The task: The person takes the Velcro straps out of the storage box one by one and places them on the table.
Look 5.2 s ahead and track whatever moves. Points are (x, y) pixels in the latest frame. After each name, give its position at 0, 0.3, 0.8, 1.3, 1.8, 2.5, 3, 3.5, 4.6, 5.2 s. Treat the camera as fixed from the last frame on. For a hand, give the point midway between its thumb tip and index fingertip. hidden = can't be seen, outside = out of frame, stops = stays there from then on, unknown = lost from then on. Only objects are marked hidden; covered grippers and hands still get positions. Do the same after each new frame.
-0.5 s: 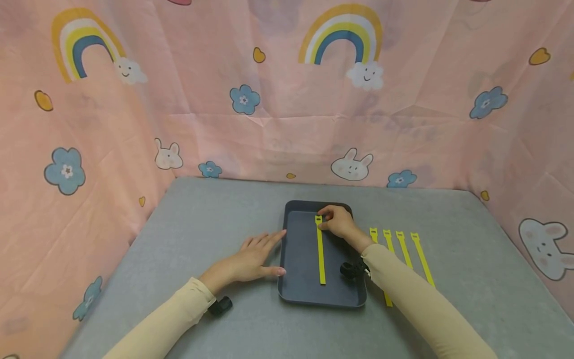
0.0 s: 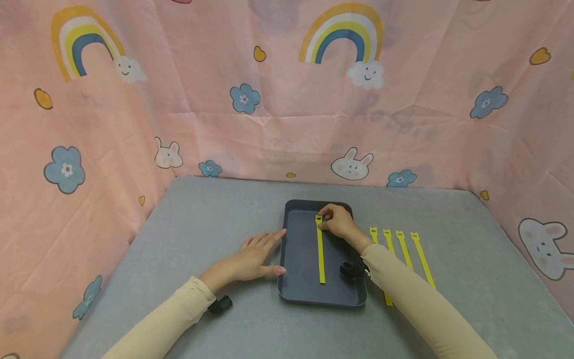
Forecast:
yellow Velcro strap: (321, 249) (320, 249) (321, 249) (319, 249) (320, 245) (326, 228) (343, 217) (376, 208) (444, 224) (457, 244)
right hand: (327, 220) (327, 220) (327, 221) (326, 219) (330, 212) (338, 197) (358, 184) (395, 174) (459, 191) (463, 208)

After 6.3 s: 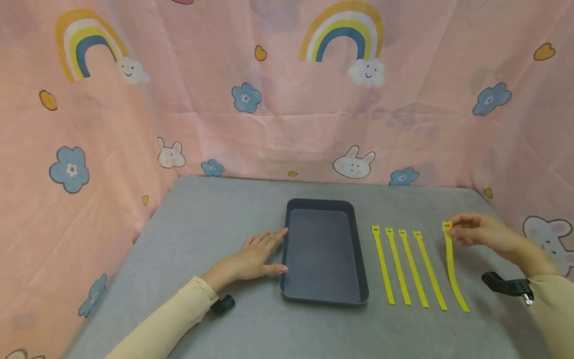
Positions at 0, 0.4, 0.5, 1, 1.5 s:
right hand: (452, 230) (444, 234) (442, 233) (440, 234) (438, 235)

